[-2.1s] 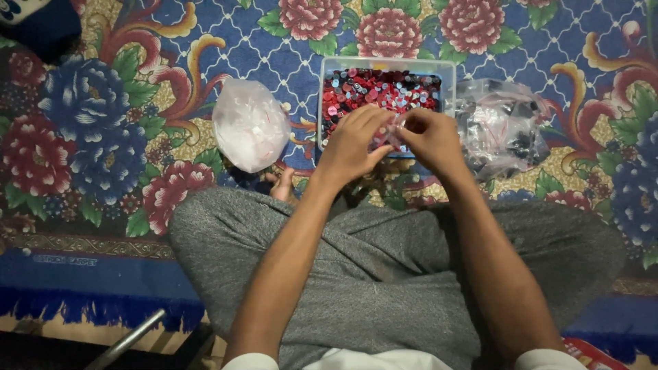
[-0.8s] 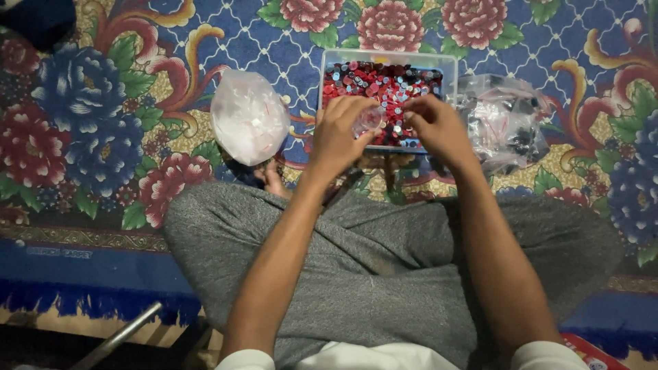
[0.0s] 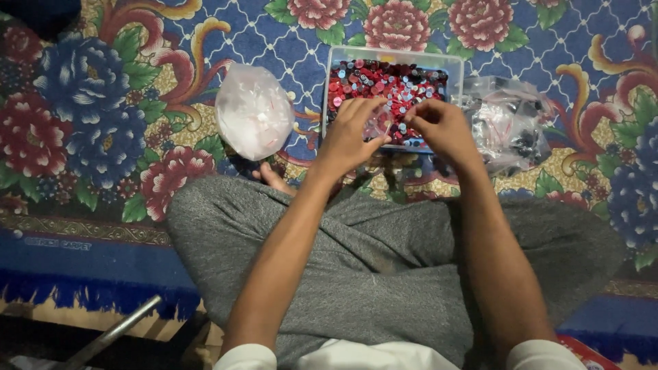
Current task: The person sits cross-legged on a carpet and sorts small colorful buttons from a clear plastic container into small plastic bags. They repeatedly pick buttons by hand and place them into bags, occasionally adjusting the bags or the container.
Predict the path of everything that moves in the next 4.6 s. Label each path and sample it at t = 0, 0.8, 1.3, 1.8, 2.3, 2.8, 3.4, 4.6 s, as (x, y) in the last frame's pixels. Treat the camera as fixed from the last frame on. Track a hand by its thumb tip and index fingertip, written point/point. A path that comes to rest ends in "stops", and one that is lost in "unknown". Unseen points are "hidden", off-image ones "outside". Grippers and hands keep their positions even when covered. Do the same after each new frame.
right hand: (406, 122)/(405, 116) (396, 134)/(394, 126) (397, 133)/(394, 128) (388, 132)/(389, 126) (393, 138)/(390, 131) (399, 125)/(397, 120) (390, 132)/(389, 128) (393, 145)/(397, 143)

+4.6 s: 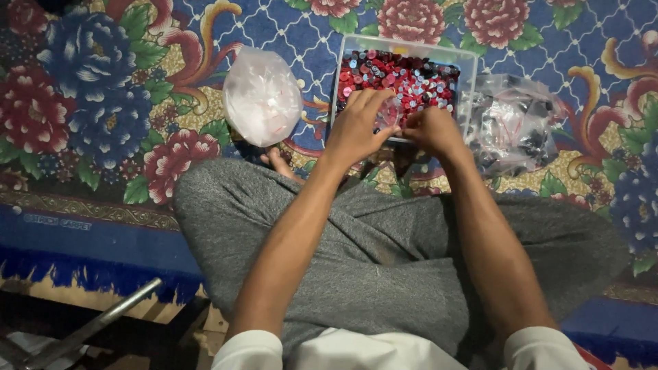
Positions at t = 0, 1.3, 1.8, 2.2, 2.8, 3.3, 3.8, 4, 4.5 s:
right hand: (400, 138)/(404, 136) (387, 131)/(395, 130) (406, 114)/(404, 108) (403, 103)/(402, 101) (398, 127)/(399, 122) (399, 130)/(397, 124) (396, 117)/(397, 111) (409, 109)/(409, 105) (403, 135)/(405, 135)

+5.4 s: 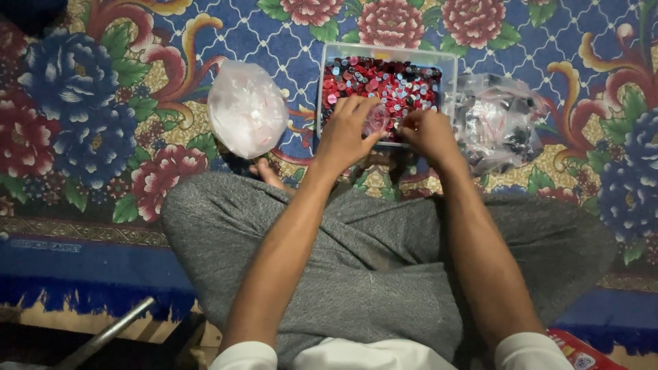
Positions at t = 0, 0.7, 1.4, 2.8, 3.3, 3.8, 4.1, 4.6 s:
right hand: (398, 133)/(399, 131) (396, 134)/(396, 129) (393, 128)/(393, 123) (389, 121)/(388, 108) (396, 125)/(389, 109) (390, 116)/(391, 109) (385, 116)/(388, 107) (395, 122)/(387, 116)

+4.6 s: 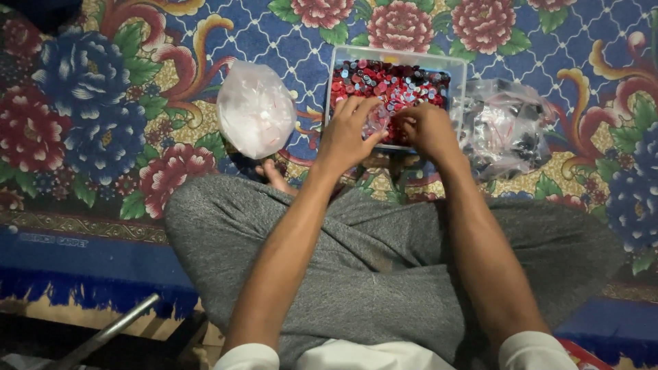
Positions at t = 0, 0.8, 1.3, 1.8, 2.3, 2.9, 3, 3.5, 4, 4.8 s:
right hand: (401, 125)/(393, 119) (394, 129)/(394, 120) (391, 129)/(391, 124) (391, 129)/(390, 120) (409, 138)/(400, 132) (399, 139)/(390, 128) (398, 136)/(389, 128) (403, 132)/(401, 127) (403, 116)/(402, 112) (390, 133)/(389, 130)

